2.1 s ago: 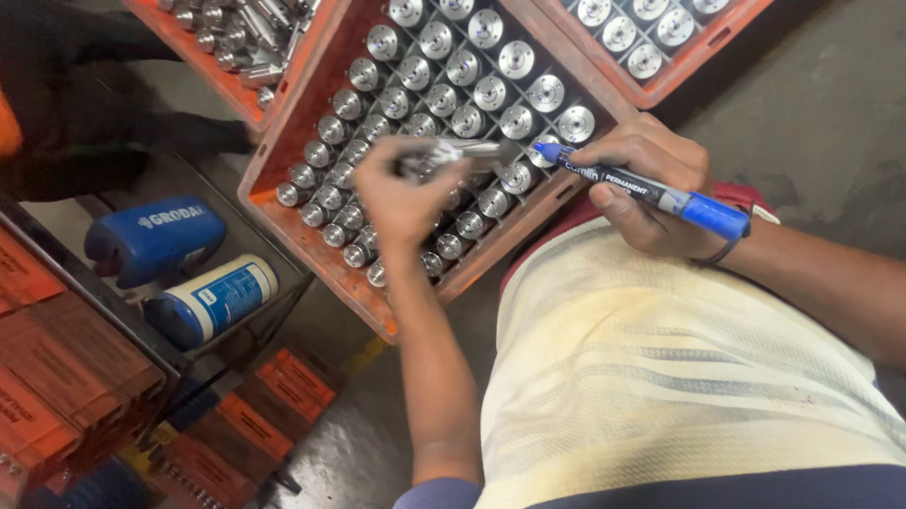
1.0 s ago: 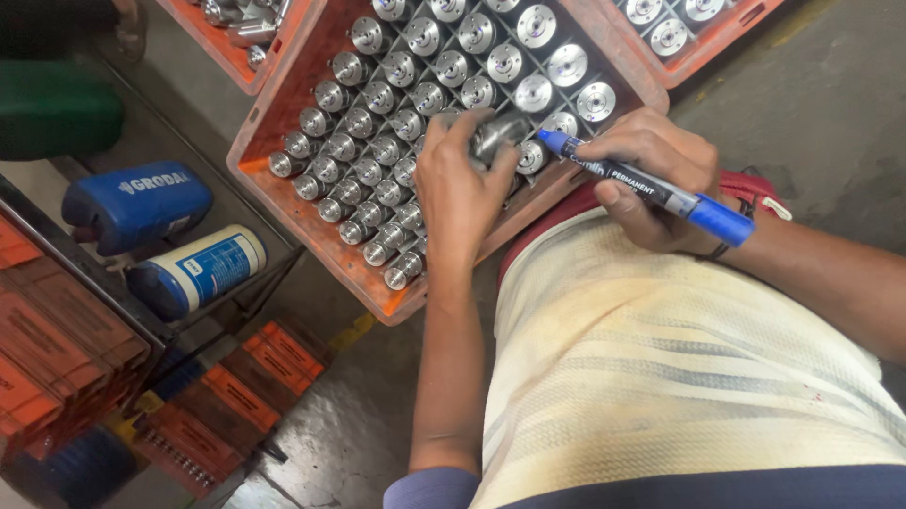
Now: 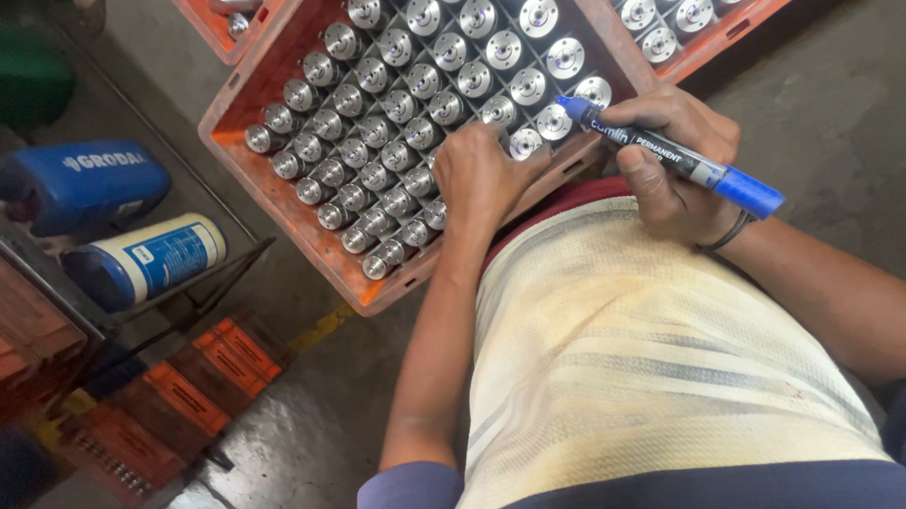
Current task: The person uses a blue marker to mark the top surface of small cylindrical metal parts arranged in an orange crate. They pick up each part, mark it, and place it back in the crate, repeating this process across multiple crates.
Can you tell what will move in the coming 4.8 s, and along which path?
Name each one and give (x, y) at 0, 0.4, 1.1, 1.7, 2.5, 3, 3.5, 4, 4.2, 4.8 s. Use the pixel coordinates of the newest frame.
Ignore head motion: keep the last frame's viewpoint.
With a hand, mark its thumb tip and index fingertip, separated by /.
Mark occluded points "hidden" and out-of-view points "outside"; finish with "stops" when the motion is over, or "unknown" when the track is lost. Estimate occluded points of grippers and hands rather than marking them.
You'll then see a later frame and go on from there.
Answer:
blue permanent marker: (668, 154) (598, 236) (612, 229) (646, 171) (581, 231) (623, 188) (615, 183) (584, 211) (582, 216) (592, 197)
steel cylindrical part: hidden (484, 132) (498, 137) (524, 151) (524, 151) hidden hidden hidden hidden hidden
steel cylindrical part: hidden hidden hidden (494, 175) (464, 138) (491, 171) stops
steel cylindrical part: hidden hidden hidden hidden hidden (468, 199) (447, 202) (448, 168) (449, 174) (456, 184)
left hand: (543, 152)/(501, 153) (453, 111)/(495, 98) (478, 101)/(511, 97) (508, 184)/(469, 186) (453, 128)/(454, 116) (437, 173)/(443, 165) (459, 210)/(436, 183) (409, 145)/(459, 126) (437, 152)/(437, 122) (470, 222)/(432, 214)
right hand: (621, 150)/(613, 118) (558, 220)/(549, 194) (566, 231)/(557, 203) (599, 168)/(590, 139) (538, 229)/(530, 208) (575, 184)/(564, 155) (559, 182)/(550, 154) (532, 219)/(519, 195) (537, 221)/(519, 197) (547, 204)/(536, 175)

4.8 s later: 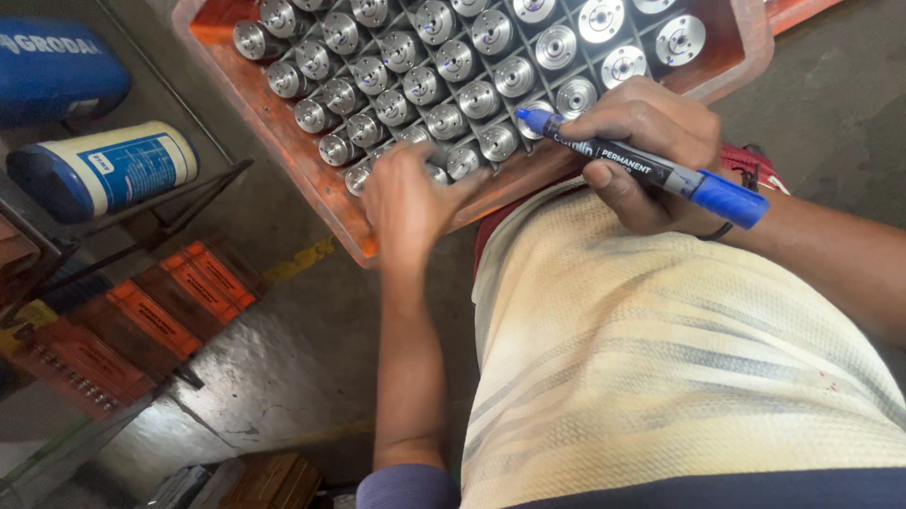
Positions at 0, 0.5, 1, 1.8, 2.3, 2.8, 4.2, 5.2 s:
blue permanent marker: (641, 165) (574, 176) (589, 188) (598, 160) (564, 179) (557, 156) (535, 193) (550, 183)
steel cylindrical part: (463, 163) (450, 111) (459, 125) (463, 152) hidden hidden hidden hidden
steel cylindrical part: hidden hidden hidden (408, 174) (435, 128) (411, 157) hidden hidden
steel cylindrical part: hidden hidden hidden hidden hidden hidden (428, 144) (424, 189)
left hand: (482, 173)/(442, 159) (400, 73)/(464, 63) (438, 101)/(452, 80) (410, 174)/(385, 153) (397, 96)/(433, 69) (421, 154)/(407, 134) (383, 127)/(412, 97) (398, 191)/(390, 172)
right hand: (589, 167)/(578, 131) (523, 185)/(512, 157) (537, 194)/(527, 168) (542, 159)/(527, 127) (528, 174)/(513, 148) (509, 165)/(495, 136) (487, 198)/(477, 175) (498, 186)/(481, 160)

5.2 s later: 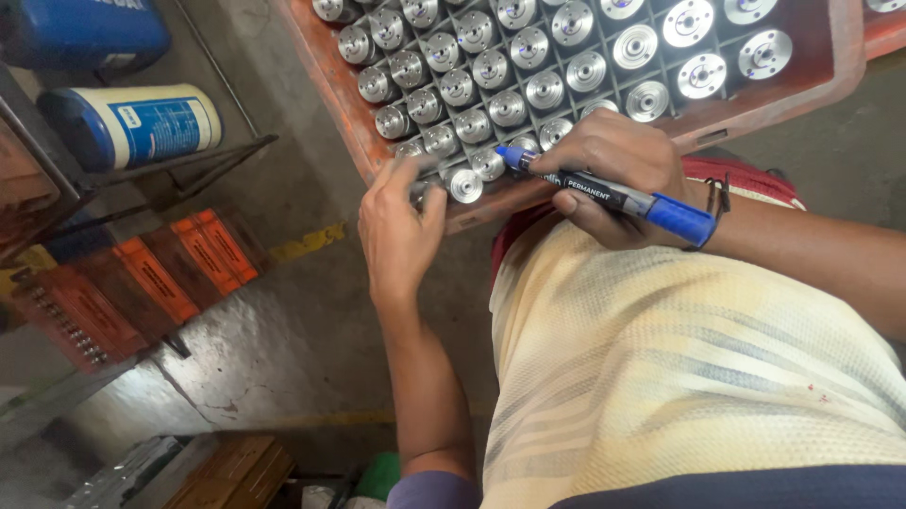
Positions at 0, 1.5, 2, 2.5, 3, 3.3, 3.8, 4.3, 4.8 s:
blue permanent marker: (606, 194) (580, 201) (592, 209) (609, 174) (579, 215) (573, 225) (597, 195) (608, 178) (625, 158)
steel cylindrical part: hidden (446, 109) (465, 143) (436, 189) hidden hidden hidden hidden hidden
steel cylindrical part: hidden hidden hidden hidden (390, 132) (472, 122) (465, 131) hidden hidden
left hand: (439, 183)/(433, 164) (398, 92)/(438, 68) (447, 128)/(457, 107) (425, 128)/(388, 92) (354, 152)/(380, 101) (429, 100)/(467, 82) (456, 105)/(460, 100) (467, 106)/(435, 97) (473, 105)/(433, 93)
right hand: (553, 190)/(539, 162) (539, 213)/(525, 185) (546, 212)/(537, 183) (565, 173)/(553, 141) (537, 212)/(529, 192) (532, 222)/(518, 196) (552, 197)/(540, 179) (568, 180)/(556, 153) (584, 154)/(572, 127)

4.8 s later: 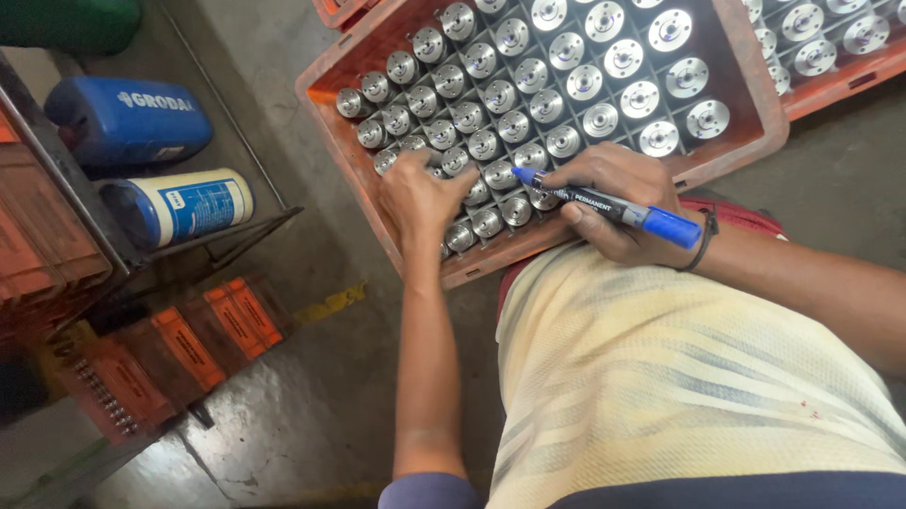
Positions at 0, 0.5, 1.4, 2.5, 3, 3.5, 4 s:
blue permanent marker: (606, 205) (575, 254) (608, 212) (586, 250) (625, 202) (600, 237) (606, 243)
left hand: (471, 168)/(435, 161) (442, 162)/(480, 146) (489, 166)/(456, 149) (473, 146)/(487, 135) (523, 142)/(485, 129) (485, 126)/(516, 119) (505, 131)/(508, 127)
right hand: (568, 204)/(555, 181) (539, 251)/(530, 235) (570, 211)/(559, 185) (554, 245)/(543, 226) (590, 197)/(582, 171) (561, 232)/(555, 209) (570, 237)/(564, 216)

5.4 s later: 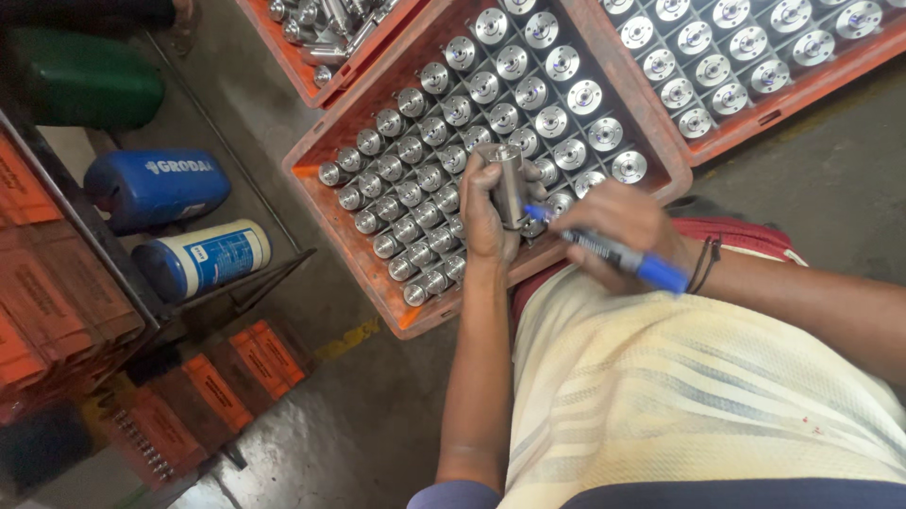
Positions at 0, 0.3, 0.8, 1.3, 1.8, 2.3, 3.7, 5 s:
blue permanent marker: (604, 247) (637, 225) (638, 227) (614, 242) (636, 227) (630, 221) (612, 210) (592, 211)
steel cylindrical part: (508, 187) (491, 175) hidden hidden hidden hidden hidden hidden
steel cylindrical part: hidden hidden (476, 154) (517, 181) (509, 158) (520, 147) hidden hidden
left hand: (494, 166)/(506, 150) (504, 183)/(483, 158) (471, 168)/(478, 132) (503, 155)/(515, 137) (521, 167)/(500, 133) (513, 126)/(479, 117) (505, 125)/(477, 104) (495, 118)/(502, 115)
right hand: (569, 246)/(561, 229) (597, 219)/(591, 194) (594, 223)/(588, 202) (579, 241)/(571, 220) (597, 225)/(591, 198) (594, 217)/(586, 194) (577, 207)/(569, 184) (561, 210)/(551, 190)

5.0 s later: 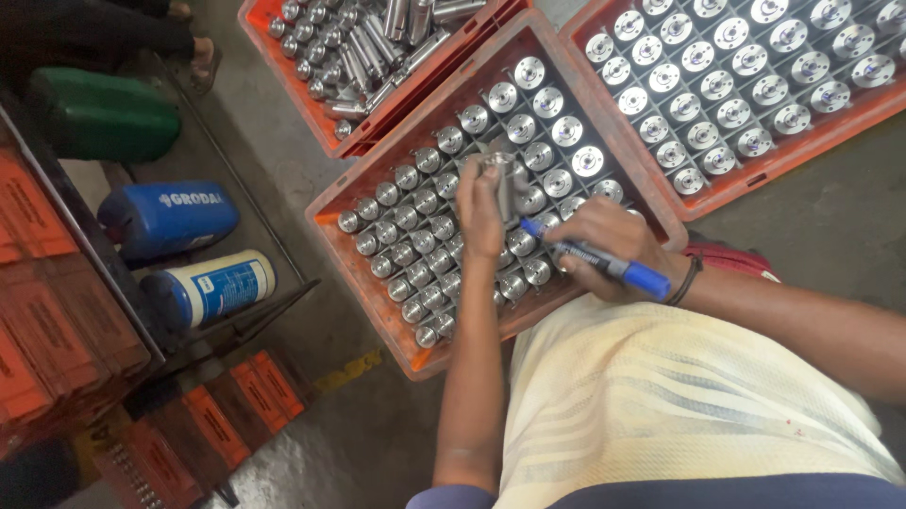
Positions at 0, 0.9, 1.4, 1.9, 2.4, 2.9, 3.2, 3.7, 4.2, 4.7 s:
blue permanent marker: (595, 257) (579, 260) (585, 254) (595, 230) (577, 253) (574, 258) (583, 237) (587, 228) (564, 267) (569, 254)
steel cylindrical part: (474, 120) (456, 165) (500, 193) (479, 119) stops
steel cylindrical part: (449, 140) (449, 140) (449, 140) (449, 140) (438, 165) (494, 192) (467, 167) (460, 139) stops
steel cylindrical part: (428, 160) (428, 160) (428, 160) (428, 160) (428, 160) (428, 160) (428, 160) (426, 165) (484, 192) (465, 194)
left hand: (502, 167)/(507, 163) (431, 152)/(454, 131) (500, 170)/(497, 158) (488, 153)/(437, 134) (420, 163)/(441, 140) (492, 173)/(481, 160) (477, 158)/(469, 153) (443, 163)/(416, 156) (461, 174)/(486, 164) (454, 177)/(464, 168)
right hand: (566, 255)/(556, 237) (553, 256)/(540, 236) (555, 255)/(545, 238) (562, 231)/(554, 209) (551, 247)/(537, 230) (549, 258)/(534, 242) (551, 242)/(543, 221) (555, 233)/(545, 211) (535, 267)/(523, 252) (541, 254)/(527, 238)

